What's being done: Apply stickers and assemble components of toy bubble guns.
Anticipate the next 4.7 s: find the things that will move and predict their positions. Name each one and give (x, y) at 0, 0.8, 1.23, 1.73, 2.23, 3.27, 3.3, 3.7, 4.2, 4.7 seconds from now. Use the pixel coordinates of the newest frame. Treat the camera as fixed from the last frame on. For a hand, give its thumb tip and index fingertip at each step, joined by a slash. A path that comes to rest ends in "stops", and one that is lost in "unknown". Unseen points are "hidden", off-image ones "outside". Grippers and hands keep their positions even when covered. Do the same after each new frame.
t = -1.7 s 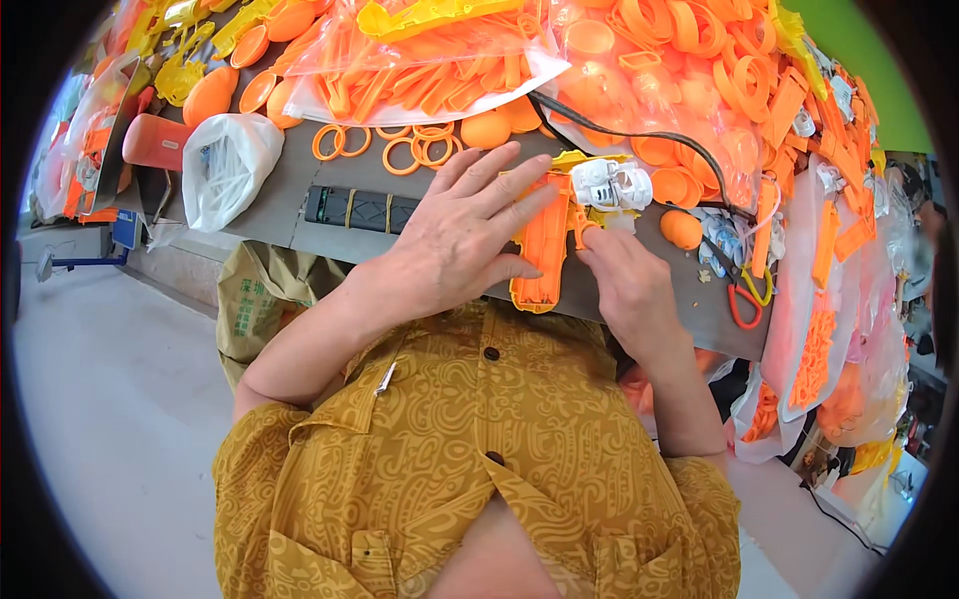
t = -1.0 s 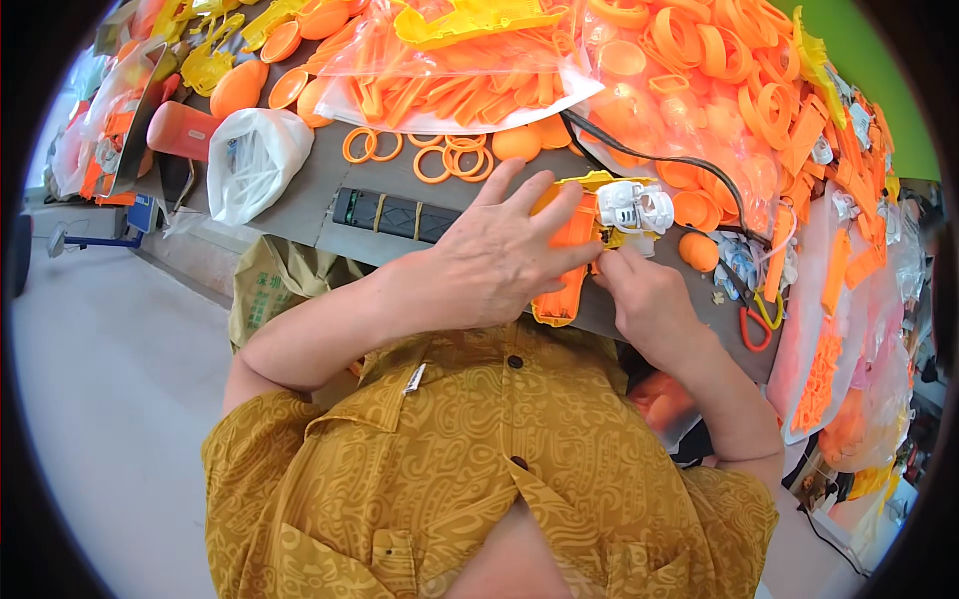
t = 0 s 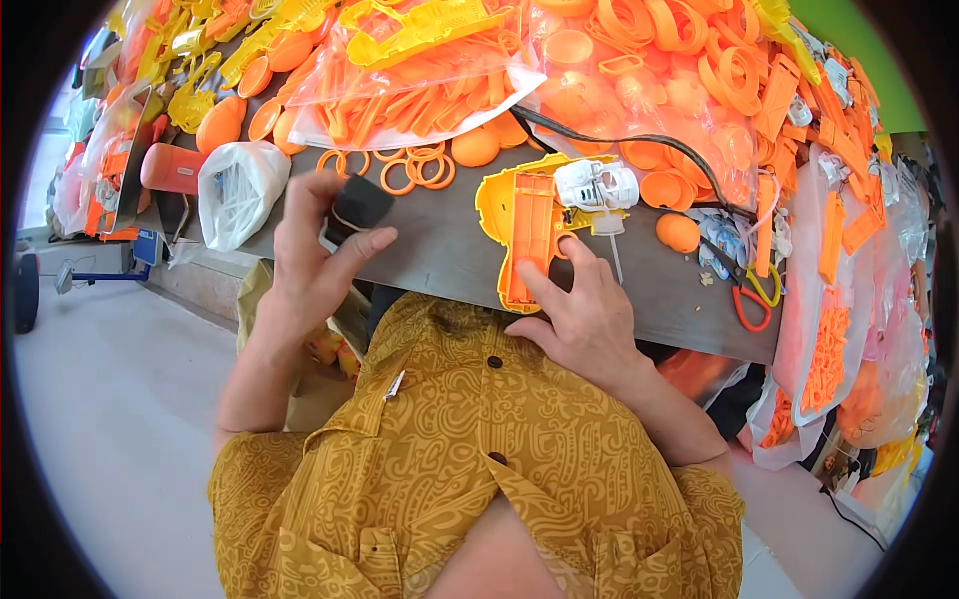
black bundle with rubber bands: (355, 210) (497, 110) (460, 127) (374, 221) (389, 209) (382, 167) stops
bubble gun body with white mechanism: (545, 210) (528, 217) (507, 222) (498, 210) (512, 218) (515, 263) stops
yellow gun shell half: (427, 30) (427, 30) (427, 30) (427, 30) (427, 30) (534, 259) (534, 258) (528, 195) (525, 202) (528, 205)
left hand: (383, 231)/(347, 180) (520, 133)/(498, 77) (479, 148)/(458, 86) (373, 246)/(378, 200) (383, 226)/(397, 183) (497, 292)/(508, 204) (507, 305)/(526, 204) (516, 235)/(528, 146) (512, 238)/(523, 153) (514, 239)/(527, 163)
right hand: (513, 334)/(526, 267) (509, 320)/(512, 276) (492, 321)/(499, 279) (488, 324)/(495, 276) (505, 320)/(508, 275) (572, 314)/(566, 280) (577, 307)/(568, 276) (620, 248)/(624, 235) (607, 248)/(616, 230) (611, 245)/(617, 224)

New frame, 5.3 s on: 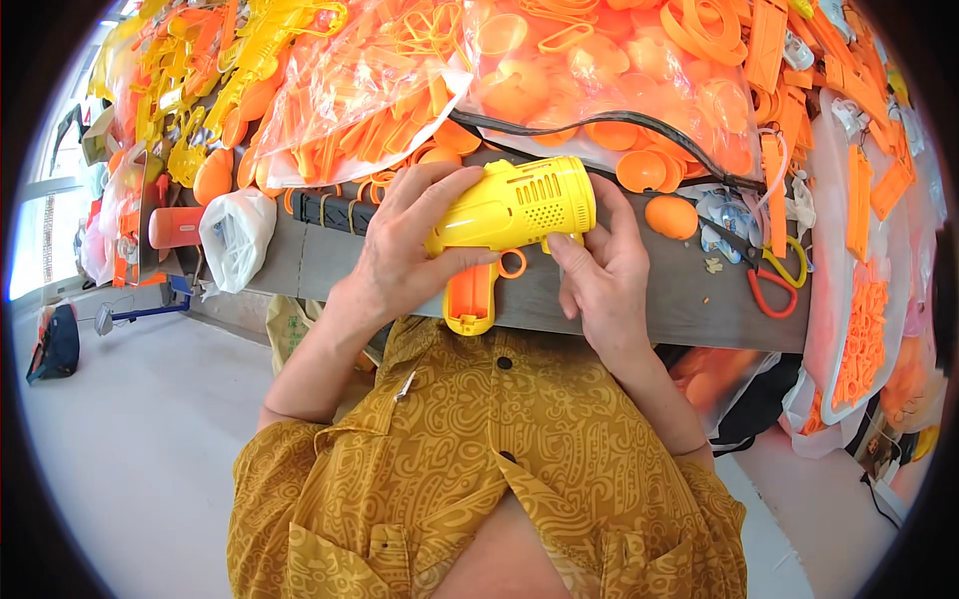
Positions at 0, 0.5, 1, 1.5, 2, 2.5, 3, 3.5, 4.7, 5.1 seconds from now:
bubble gun body with white mechanism: (477, 279) (526, 241) (533, 275) (510, 244) (552, 216) (421, 200) (406, 227) (475, 217) (451, 242) (446, 273)
yellow gun shell half: (509, 210) (525, 273) (525, 327) (521, 306) (501, 252) (361, 215) (341, 235) (420, 195) (416, 214) (424, 260)
small orange handle end piece: hidden hidden hidden hidden hidden hidden hidden hidden (597, 287) (567, 313)
left hand: (487, 255)/(478, 170) (507, 328)/(519, 219) (501, 336)/(513, 239) (470, 291)/(454, 189) (543, 300)/(564, 148) (374, 263)/(432, 133) (314, 266)/(390, 151) (421, 203)/(444, 129) (400, 225)/(451, 160) (438, 280)/(458, 194)
right hand: (555, 235)/(580, 183) (572, 312)/(632, 203) (524, 377)/(586, 227) (535, 364)/(627, 226) (508, 294)/(546, 133) (535, 335)/(535, 238) (498, 357)/(519, 270) (674, 238)/(692, 197) (586, 312)/(574, 246) (571, 311)/(582, 234)

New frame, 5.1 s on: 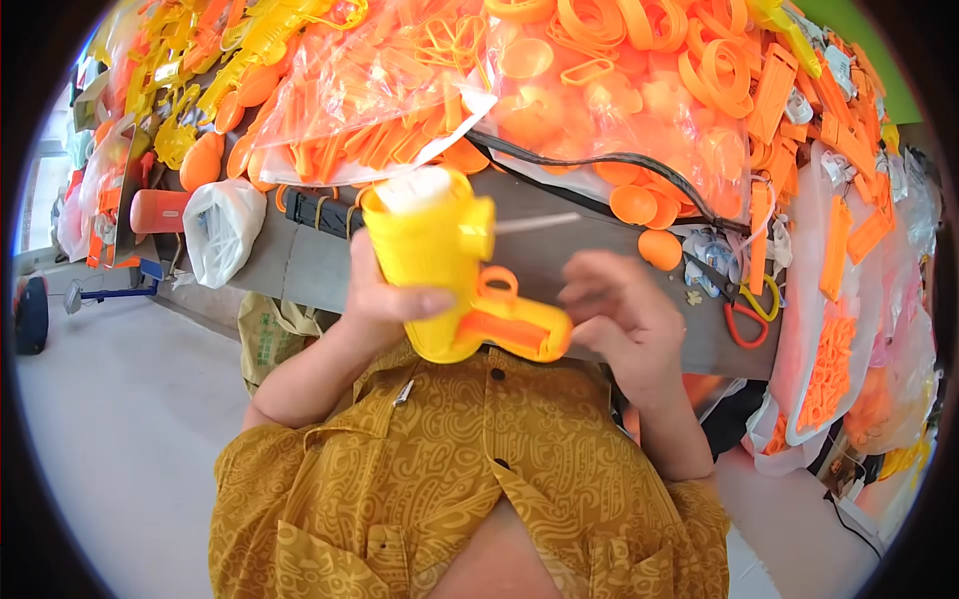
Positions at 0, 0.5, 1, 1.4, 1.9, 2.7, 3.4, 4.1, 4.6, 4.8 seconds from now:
bubble gun body with white mechanism: (454, 292) (467, 284) (458, 288) (368, 309) (379, 302) (456, 294) (464, 287) (473, 341) (445, 281) (473, 276)
yellow gun shell half: (420, 273) (445, 308) (441, 301) (342, 302) (355, 295) (435, 289) (450, 311) (449, 398) (421, 278) (446, 282)
small orange ring: hidden hidden hidden hidden (480, 235) (512, 249) (524, 266) (539, 365) (492, 237) (524, 247)
small orange handle end piece: (562, 337) (526, 340) (491, 343) (465, 345) (481, 338) (541, 349) hidden hidden (544, 338) (554, 340)
left hand: (442, 297)/(462, 211) (446, 329)/(479, 228) (471, 311)/(474, 234) (336, 310)/(355, 227) (338, 284)/(371, 211) (449, 278)/(462, 212) (481, 321)/(464, 219) (482, 422)/(475, 297) (438, 294)/(451, 195) (478, 297)/(477, 197)
right hand: (566, 335)/(578, 261) (496, 308)/(511, 256) (502, 294)/(517, 243) (472, 237)/(463, 211) (491, 254)/(484, 235) (516, 275)/(516, 217) (522, 289)/(528, 236) (513, 387)/(550, 379) (661, 75)/(670, 63) (647, 33)/(666, 28)

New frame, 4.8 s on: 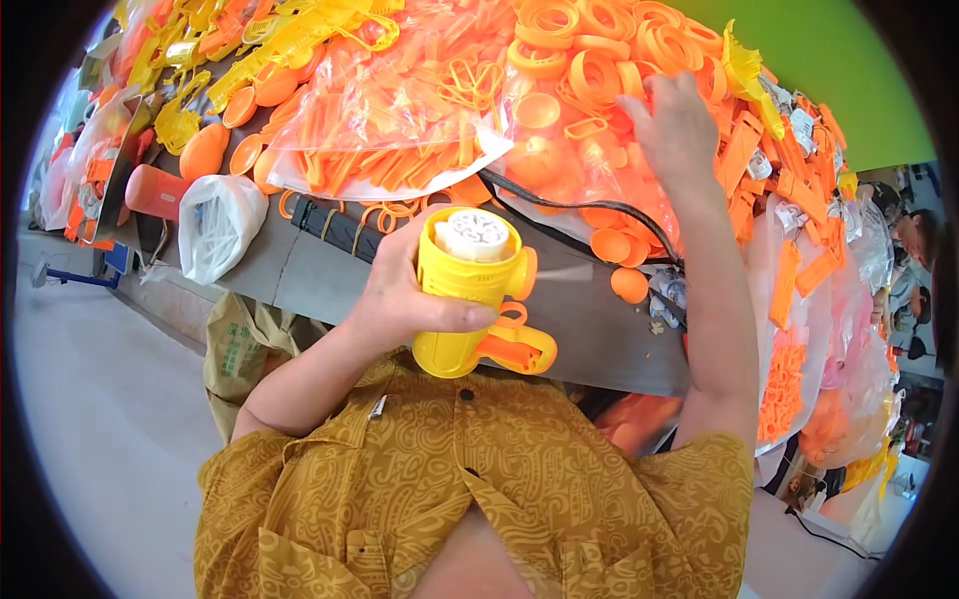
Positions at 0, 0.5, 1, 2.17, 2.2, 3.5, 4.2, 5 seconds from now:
bubble gun body with white mechanism: (479, 297) (500, 298) (514, 309) (484, 376) (485, 376) (509, 285) (499, 292) (496, 286)
yellow gun shell half: (454, 299) (473, 306) (509, 314) (463, 392) (463, 391) (488, 244) (489, 250) (500, 241)
small orange ring: (526, 274) (551, 295) (576, 316) (542, 360) (543, 360) (569, 326) (557, 334) (540, 339)
large orange nozzle ring: hidden (641, 90) (564, 217) (512, 289) (513, 289) (616, 254) (604, 268) (600, 279)
orange dome cap: hidden hidden hidden hidden hidden hidden (245, 146) (419, 270)
left hand: (487, 313)/(484, 227) (518, 337)/(516, 241) (546, 349)/(553, 246) (521, 363)/(506, 251) (520, 362)/(504, 246) (484, 309)/(475, 236) (248, 166)/(247, 151) (402, 243)/(444, 213)
right hand: (637, 97)/(653, 93) (624, 109)/(633, 100) (588, 177)/(542, 164) (517, 313)/(501, 274) (516, 311)/(501, 274) (620, 266)/(591, 214) (610, 277)/(586, 235) (624, 285)/(591, 249)

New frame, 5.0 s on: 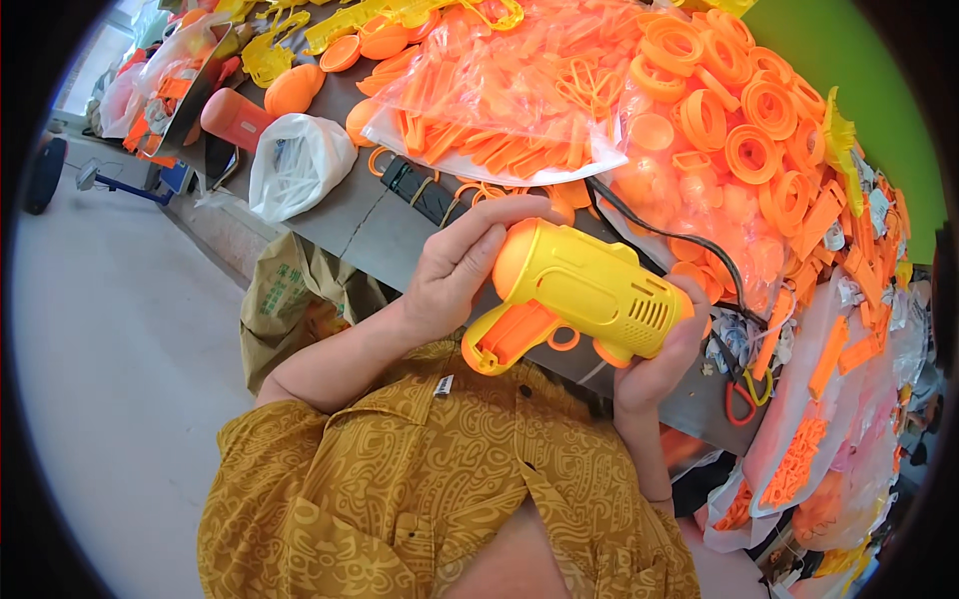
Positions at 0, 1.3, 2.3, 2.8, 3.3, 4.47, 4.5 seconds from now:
bubble gun body with white mechanism: (581, 294) (582, 309) (572, 299) (557, 299) (529, 317) (581, 302) (581, 303)
yellow gun shell half: (596, 250) (591, 277) (579, 259) hidden hidden (599, 269) (599, 270)
large orange nozzle ring: (680, 311) (650, 332) (654, 312) (656, 302) (650, 324) stops
orange dome cap: (514, 259) (527, 289) (533, 280) (536, 288) hidden (521, 266) (522, 268)
left hand: (505, 228)/(550, 209) (554, 331)/(576, 262) (563, 320)/(571, 249) (564, 321)/(577, 254) (543, 286)/(566, 257) (535, 291)/(548, 229) (535, 292)/(549, 228)
right hand: (696, 322)/(671, 279) (684, 261)/(692, 256) (604, 290)/(601, 277) (581, 298)/(576, 288) (557, 291)/(564, 287) (763, 325)/(766, 323) (769, 323)/(771, 323)

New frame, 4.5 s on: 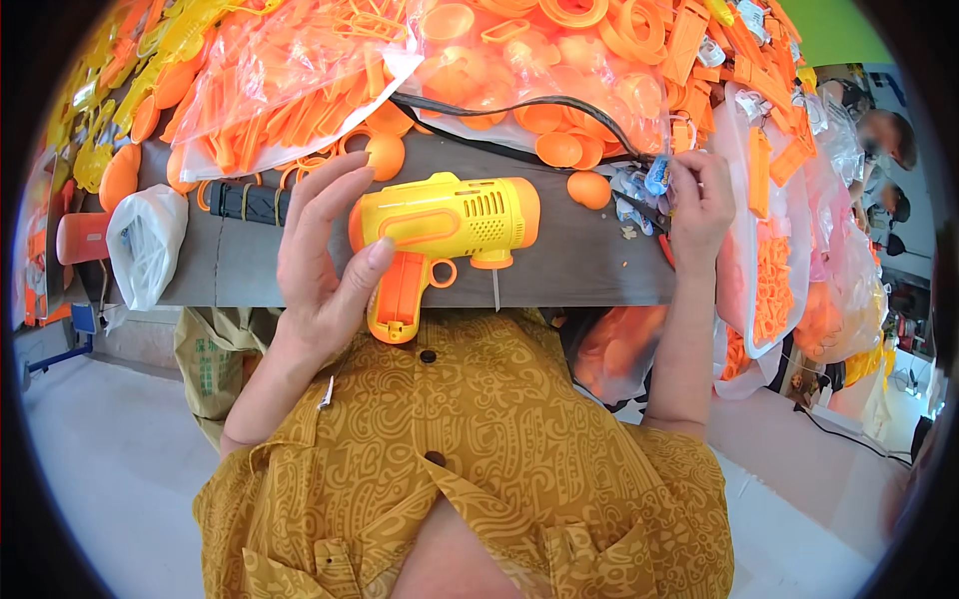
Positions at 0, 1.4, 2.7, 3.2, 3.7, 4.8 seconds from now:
bubble gun body with white mechanism: (442, 228) (435, 238) (418, 234) (428, 235) (427, 234) (413, 241)
yellow gun shell half: (442, 184) hidden (414, 189) (419, 188) (423, 187) (411, 192)
small orange ring: (491, 262) (479, 266) (479, 266) (488, 264) (487, 266) (472, 270)
orange dome cap: (358, 225) hidden (362, 236) (374, 238) stops
orange oval trim loop: (420, 228) (425, 231) (425, 229) (439, 230) stops
blue logo sticker: (658, 177) (442, 152) (470, 222) (466, 184) (465, 220) (448, 232)
left hand: (386, 241)/(366, 169) (462, 159)/(461, 167) (376, 301)/(374, 290) (377, 295)/(385, 288) (389, 296)/(384, 287) (388, 297)/(384, 286)
right hand: (676, 161)/(679, 160) (486, 145)/(493, 127) (490, 235)/(467, 195) (495, 207)/(468, 139) (493, 229)/(466, 169) (478, 238)/(449, 192)

